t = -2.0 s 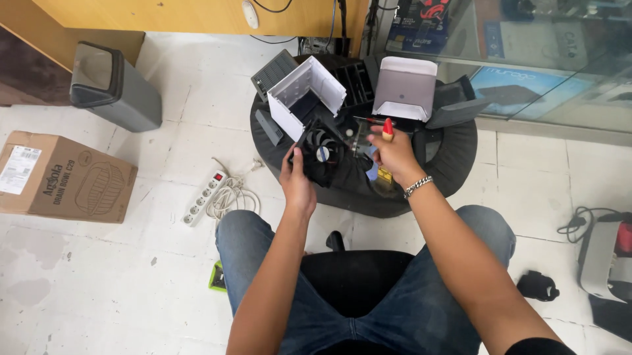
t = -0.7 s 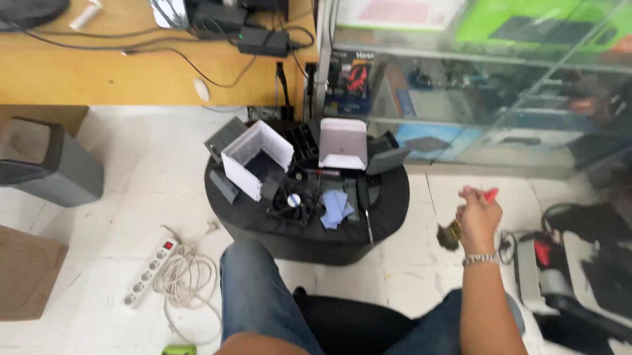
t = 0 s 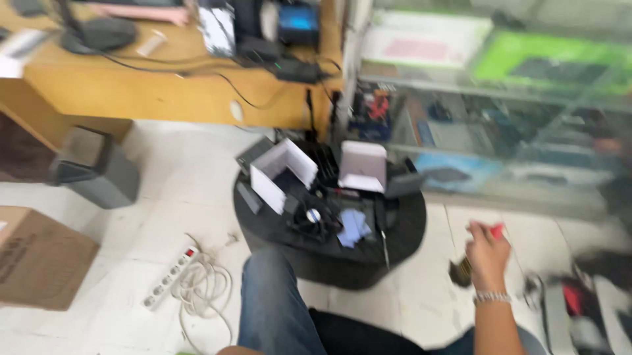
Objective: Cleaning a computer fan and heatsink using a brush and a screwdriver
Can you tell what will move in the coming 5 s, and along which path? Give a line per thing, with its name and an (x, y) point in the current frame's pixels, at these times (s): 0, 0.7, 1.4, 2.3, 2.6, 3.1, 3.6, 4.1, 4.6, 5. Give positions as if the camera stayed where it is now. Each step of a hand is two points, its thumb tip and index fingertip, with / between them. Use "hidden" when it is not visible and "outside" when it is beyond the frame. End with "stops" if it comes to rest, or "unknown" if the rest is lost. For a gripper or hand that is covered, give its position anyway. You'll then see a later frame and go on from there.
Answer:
paintbrush with red-tipped wooden handle: (474, 256) (564, 178) (543, 178) (556, 170) outside outside (592, 214) (577, 249) (617, 235) (521, 169)
gray slatted grille panel: (405, 184) (416, 184) (404, 192) (422, 203) (439, 227) (442, 247) (413, 237) (405, 233) (405, 243) (318, 239)
dusty black plastic housing: (400, 170) (411, 169) (403, 176) (419, 173) (449, 193) (487, 229) (457, 215) (459, 219) (447, 217) (337, 206)
right hand: (472, 222)/(469, 228) (428, 185)/(430, 187) (423, 175)/(422, 185) (443, 208)/(445, 202) (455, 244)/(465, 235) (477, 281)/(476, 276) (499, 269)/(463, 265) (610, 310)/(548, 292) (603, 289)/(615, 288) (469, 243)/(466, 242)

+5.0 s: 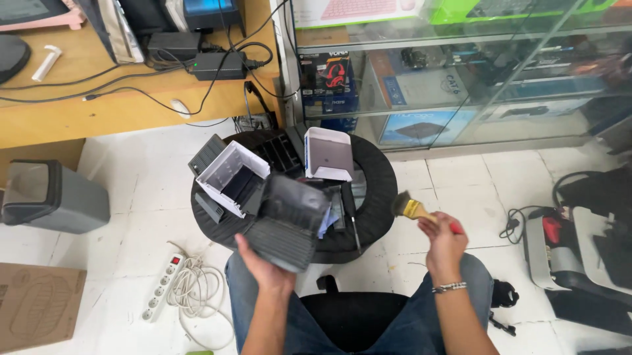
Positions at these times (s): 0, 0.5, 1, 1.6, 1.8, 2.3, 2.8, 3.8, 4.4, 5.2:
paintbrush with red-tipped wooden handle: (425, 214) (363, 189) (366, 191) (363, 207) stops
black-handled screwdriver: (351, 210) (351, 210) (351, 210) (366, 210) (390, 183) (387, 185) (364, 196) (337, 218) (343, 208) (334, 190)
gray slatted grille panel: (279, 245) (253, 264) (262, 268) (258, 259) (266, 254) (268, 269) (270, 281) (254, 297) (242, 302) (263, 264)
dusty black plastic housing: (294, 204) (263, 217) (278, 218) (284, 208) (293, 204) (299, 209) (306, 214) (288, 230) (273, 236) (282, 210)
left hand: (240, 237)/(267, 222) (215, 267)/(239, 246) (204, 271)/(244, 237) (202, 262)/(245, 226) (214, 255)/(249, 218) (216, 291)/(230, 223) (210, 312)/(231, 231) (205, 347)/(213, 249) (190, 349)/(204, 242) (218, 276)/(227, 219)
right hand: (439, 212)/(436, 212) (365, 205)/(364, 202) (366, 191)/(374, 186) (365, 186)/(375, 189) (406, 164)/(406, 169) (417, 175)/(455, 152) (381, 191)/(429, 158) (398, 175)/(417, 145) (390, 183)/(383, 150) (356, 167)/(369, 151)

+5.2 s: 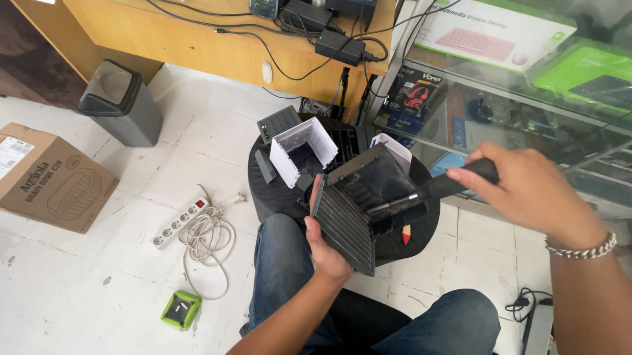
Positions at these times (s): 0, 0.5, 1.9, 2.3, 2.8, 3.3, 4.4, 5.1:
black-handled screwdriver: (434, 188) (415, 182) (431, 195) (429, 196) (426, 204) (428, 211) (436, 190) (443, 188)
gray slatted grille panel: (343, 227) (343, 210) (384, 187) (379, 189) (380, 190) (380, 194) stops
dusty black plastic housing: (380, 187) (375, 182) (407, 177) (402, 178) (403, 182) (404, 185) (409, 192) (415, 189)
left hand: (308, 220)/(320, 177) (314, 194)/(325, 171) (381, 176)/(381, 156) (377, 177)/(376, 157) (377, 179)/(378, 158) (376, 180)/(378, 162) (366, 166)/(383, 166) (365, 158)/(385, 162)
right hand: (458, 178)/(470, 169) (433, 183)/(434, 164) (443, 200)/(442, 192) (441, 197)/(441, 191) (447, 194)/(441, 201) (446, 216)/(443, 214) (419, 201)/(427, 201) (426, 194)/(435, 198)

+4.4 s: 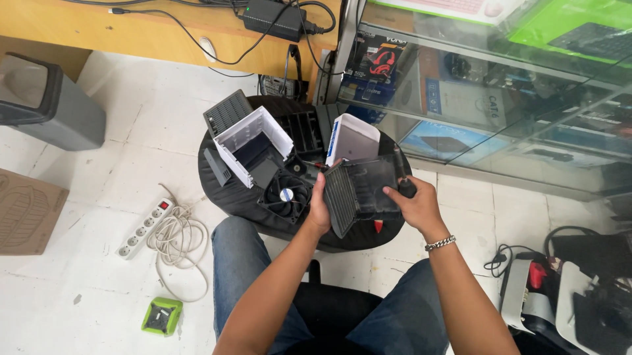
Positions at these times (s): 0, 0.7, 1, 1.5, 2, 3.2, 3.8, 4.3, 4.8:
black-handled screwdriver: (403, 177) (409, 178) (410, 179) (405, 183) (436, 208) (480, 240) (498, 216) (486, 201) (481, 183)
gray slatted grille panel: (340, 199) (339, 197) (336, 196) (333, 198) (325, 205) (325, 249) (330, 257) (326, 265) (311, 259)
dusty black plastic housing: (373, 184) (378, 183) (378, 184) (377, 186) (379, 186) (406, 221) (405, 233) (396, 231) (384, 215)
left hand: (320, 165)/(343, 157) (316, 158)/(343, 154) (310, 157)/(342, 154) (308, 163)/(340, 161) (285, 179)/(329, 154) (262, 260)/(323, 165) (286, 279)/(329, 176) (281, 275)/(317, 183) (255, 269)/(299, 168)
right hand: (386, 190)/(394, 190) (391, 185)/(401, 189) (390, 187)/(399, 190) (388, 192)/(397, 192) (443, 232)/(451, 207) (494, 280)/(499, 232) (512, 233)/(529, 241) (497, 224)/(493, 176) (514, 205)/(524, 151)

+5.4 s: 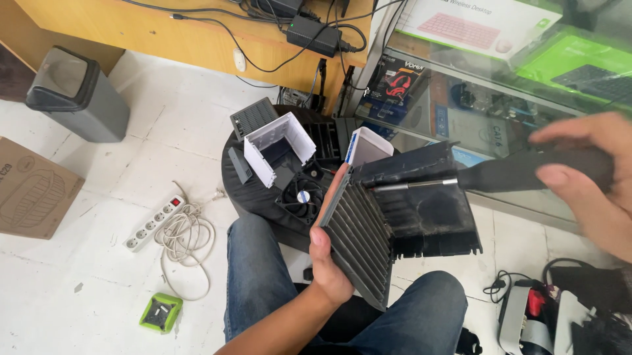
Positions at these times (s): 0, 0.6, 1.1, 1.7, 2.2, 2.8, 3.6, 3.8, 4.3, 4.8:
black-handled screwdriver: (494, 177) (489, 159) (458, 175) (420, 189) (417, 180) (402, 197) (399, 208) (397, 215) (416, 217) (420, 220)
gray slatted grille panel: (357, 240) (364, 240) (357, 239) (350, 233) (349, 225) (342, 226) (336, 230) (336, 229) (339, 229) (338, 222)
dusty black plastic housing: (423, 202) (429, 205) (415, 209) (394, 215) (390, 210) (380, 213) (374, 219) (371, 219) (371, 225) (376, 222)
left hand: (317, 231)/(345, 166) (320, 219)/(355, 177) (317, 207)/(356, 184) (322, 200)/(352, 203) (325, 187)/(355, 196) (326, 187)/(346, 197) (326, 193)/(339, 205) (329, 191)/(337, 202) (336, 193)/(345, 206) (328, 188)/(343, 197)
right hand: (537, 178)/(546, 125) (519, 175)/(530, 108) (488, 171)/(489, 155) (439, 180)/(443, 164) (435, 187)/(434, 162) (420, 187)/(423, 195) (413, 209)/(413, 207) (417, 229)/(412, 209) (383, 236)/(397, 235) (389, 232)/(403, 233)

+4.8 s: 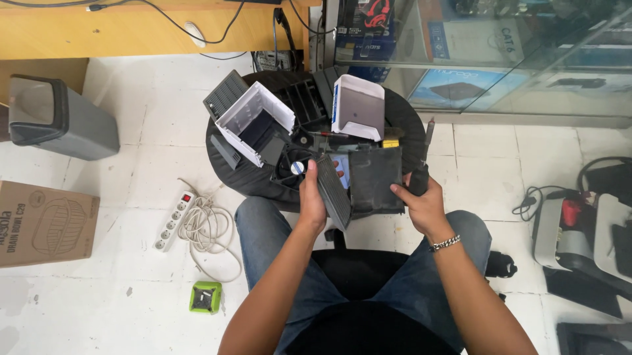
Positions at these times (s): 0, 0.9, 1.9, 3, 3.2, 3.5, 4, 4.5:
paintbrush with red-tipped wooden handle: (391, 145) (391, 145) (391, 145) (391, 145) (391, 145) (391, 145) (379, 169) (433, 201)
black-handled screwdriver: (423, 168) (444, 160) (440, 121) (340, 182) (334, 179) (324, 180) stops
gray slatted grille panel: (333, 192) (304, 217) (302, 227) (292, 237) (288, 242) (286, 241) (297, 231) (349, 226)
dusty black plastic housing: (376, 180) (403, 162) (413, 139) stops
left hand: (313, 161)/(335, 164) (263, 194)/(310, 182) (262, 205)/(306, 194) (245, 217)/(295, 201) (241, 223)/(293, 207) (239, 222)/(291, 205) (249, 209)/(306, 192) (334, 198)/(343, 205)
right hand: (393, 187)/(407, 186) (415, 172)/(426, 175) (421, 145)/(435, 140) (339, 191)/(348, 191) (332, 182)/(338, 185) (318, 195)/(335, 184) (376, 188)/(391, 177) (446, 198)/(454, 192)

